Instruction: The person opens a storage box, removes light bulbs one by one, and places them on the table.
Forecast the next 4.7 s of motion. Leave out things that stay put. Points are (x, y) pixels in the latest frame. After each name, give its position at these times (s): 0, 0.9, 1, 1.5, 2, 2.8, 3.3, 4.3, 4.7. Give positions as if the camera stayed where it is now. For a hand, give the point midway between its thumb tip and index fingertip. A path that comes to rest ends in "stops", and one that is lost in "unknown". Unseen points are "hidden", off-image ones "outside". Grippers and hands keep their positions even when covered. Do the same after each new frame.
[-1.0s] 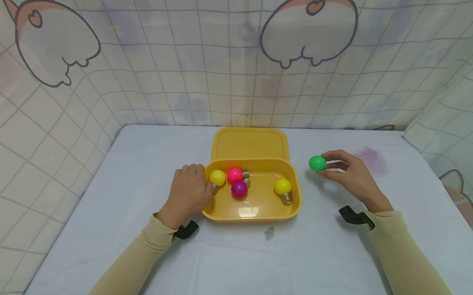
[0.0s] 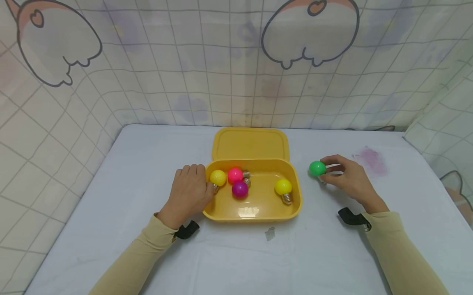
green light bulb: (318, 170) (312, 175) (303, 180) stops
right hand: (317, 168) (316, 168) (316, 169) (316, 167) (302, 170) (281, 182) (273, 185) (272, 185) (272, 181)

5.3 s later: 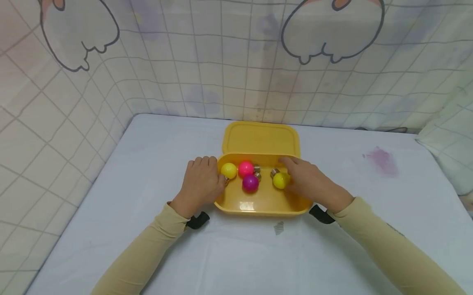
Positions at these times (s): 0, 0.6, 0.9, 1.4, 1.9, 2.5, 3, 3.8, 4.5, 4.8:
yellow light bulb: (280, 179) (278, 180) (279, 179) (280, 183) (281, 186) (281, 187) (281, 185) (291, 181) (315, 173) (326, 168)
right hand: (279, 174) (274, 170) (274, 172) (274, 180) (275, 184) (275, 185) (276, 183) (286, 180) (312, 170) (321, 166)

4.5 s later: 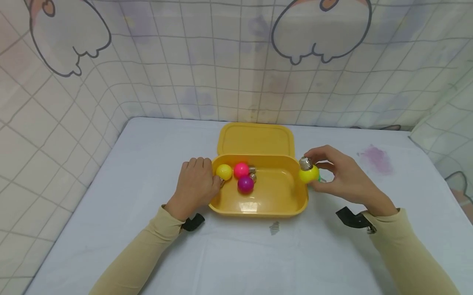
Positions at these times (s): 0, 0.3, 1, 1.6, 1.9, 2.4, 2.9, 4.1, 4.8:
yellow light bulb: (308, 172) (319, 167) (330, 165) (332, 166) (334, 169) (336, 172) (336, 177) stops
right hand: (305, 169) (313, 165) (324, 162) (326, 165) (328, 167) (329, 170) (328, 174) (330, 167) (312, 160)

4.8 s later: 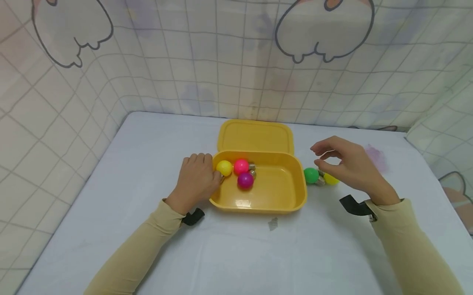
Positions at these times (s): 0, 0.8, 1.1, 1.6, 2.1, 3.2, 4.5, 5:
purple light bulb: (246, 180) (246, 180) (246, 180) (246, 180) (244, 181) (248, 187) (265, 180) (272, 180)
right hand: (311, 158) (263, 163) (251, 166) (246, 173) (244, 179) (248, 185) (264, 180) (273, 179)

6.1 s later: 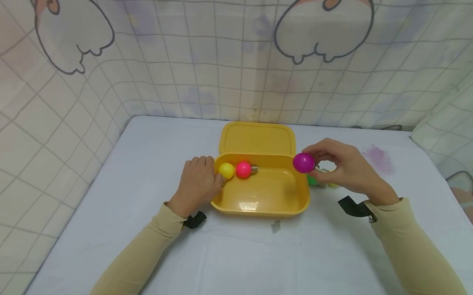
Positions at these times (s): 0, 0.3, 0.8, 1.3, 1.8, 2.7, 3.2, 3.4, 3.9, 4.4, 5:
purple light bulb: (305, 163) (314, 159) (323, 152) (323, 151) (322, 152) (322, 156) (321, 158) (321, 159) stops
right hand: (304, 166) (313, 162) (322, 156) (321, 153) (321, 154) (320, 158) (318, 159) (318, 159) (318, 159) (320, 155) (309, 148)

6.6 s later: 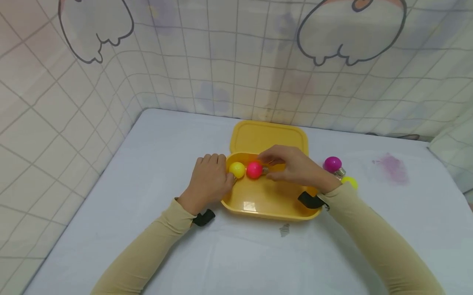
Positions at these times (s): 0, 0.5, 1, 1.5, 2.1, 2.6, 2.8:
pink light bulb: (255, 170) (255, 170) (254, 171) (254, 176) (256, 181) (256, 184) (257, 185)
right hand: (261, 168) (258, 171) (257, 173) (256, 176) (255, 179) (257, 182) (256, 183)

